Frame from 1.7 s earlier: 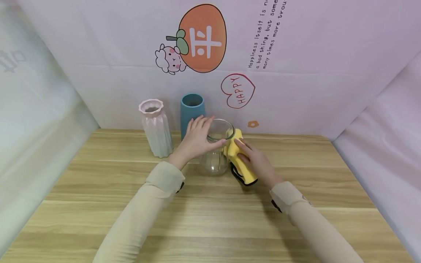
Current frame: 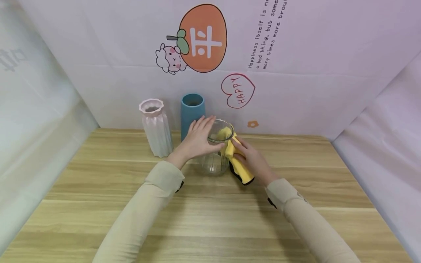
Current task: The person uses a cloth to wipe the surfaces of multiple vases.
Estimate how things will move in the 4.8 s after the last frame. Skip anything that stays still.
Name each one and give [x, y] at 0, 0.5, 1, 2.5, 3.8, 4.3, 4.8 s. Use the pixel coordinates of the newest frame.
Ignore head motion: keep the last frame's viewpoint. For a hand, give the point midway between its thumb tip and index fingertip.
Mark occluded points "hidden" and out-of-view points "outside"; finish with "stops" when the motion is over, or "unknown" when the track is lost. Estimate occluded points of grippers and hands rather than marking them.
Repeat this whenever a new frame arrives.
right hand: [236, 147] [238, 153] [235, 149] [235, 153] [234, 159] [236, 146] [235, 151]

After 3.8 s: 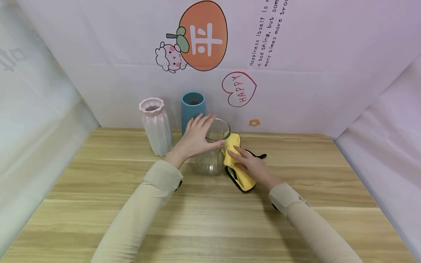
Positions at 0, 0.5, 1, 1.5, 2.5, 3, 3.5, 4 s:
yellow cloth with black trim: [239, 163] [237, 153] [238, 158] [239, 156] [238, 156] [236, 156] [238, 158] [235, 152]
right hand: [235, 158] [237, 145] [236, 151] [238, 147] [237, 147] [234, 146] [237, 148] [234, 143]

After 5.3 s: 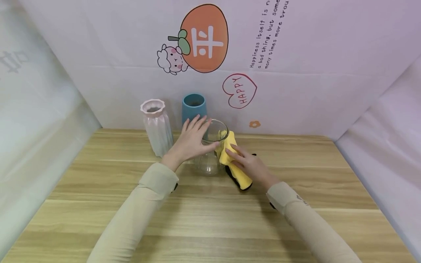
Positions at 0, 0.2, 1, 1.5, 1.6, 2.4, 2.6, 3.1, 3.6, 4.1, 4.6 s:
right hand: [234, 158] [235, 162] [233, 148] [234, 160] [235, 161] [231, 150] [233, 155] [233, 147] [231, 153] [234, 149] [230, 148]

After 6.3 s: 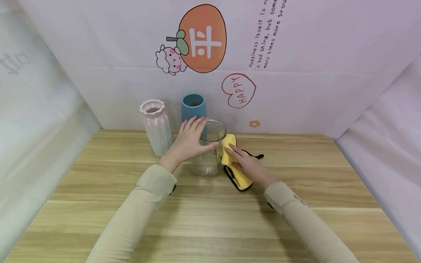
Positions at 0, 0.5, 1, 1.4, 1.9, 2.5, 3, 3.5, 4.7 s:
clear glass vase: [209, 150] [210, 151] [210, 150] [209, 150] [208, 151] [208, 152] [207, 152] [209, 152] [200, 154]
yellow cloth with black trim: [236, 162] [233, 148] [232, 156] [237, 163] [232, 150] [233, 159] [237, 162] [239, 160] [241, 154]
left hand: [217, 131] [217, 131] [219, 132] [219, 131] [217, 131] [218, 134] [217, 135] [218, 134] [206, 137]
right hand: [233, 157] [235, 141] [231, 148] [235, 158] [234, 140] [231, 152] [235, 157] [238, 153] [243, 148]

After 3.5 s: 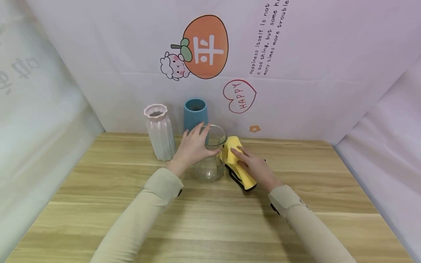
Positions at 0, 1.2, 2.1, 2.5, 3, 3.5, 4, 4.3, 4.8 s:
clear glass vase: [210, 155] [202, 157] [185, 160] [171, 162] [156, 162] [140, 157] [135, 149] [134, 146] [134, 142]
yellow cloth with black trim: [239, 163] [241, 157] [242, 157] [241, 157] [241, 157] [241, 157] [241, 156] stops
left hand: [219, 138] [207, 140] [188, 144] [174, 144] [157, 144] [138, 139] [133, 131] [132, 128] [132, 125]
right hand: [239, 156] [243, 151] [244, 151] [244, 151] [243, 151] [243, 151] [242, 150] [243, 150] [245, 148]

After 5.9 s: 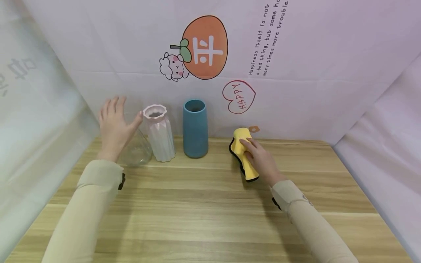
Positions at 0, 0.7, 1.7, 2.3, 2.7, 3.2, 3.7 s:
yellow cloth with black trim: [245, 153] [244, 155] [243, 156] [244, 155] [245, 153] [243, 148] [238, 137]
blue vase: [195, 129] [195, 129] [196, 129] [197, 129] [197, 129] [200, 133] [205, 137]
left hand: [138, 104] [196, 110] [202, 109] [202, 110] [203, 111] [206, 114] [212, 119]
right hand: [247, 147] [247, 148] [247, 149] [248, 149] [249, 147] [248, 141] [244, 131]

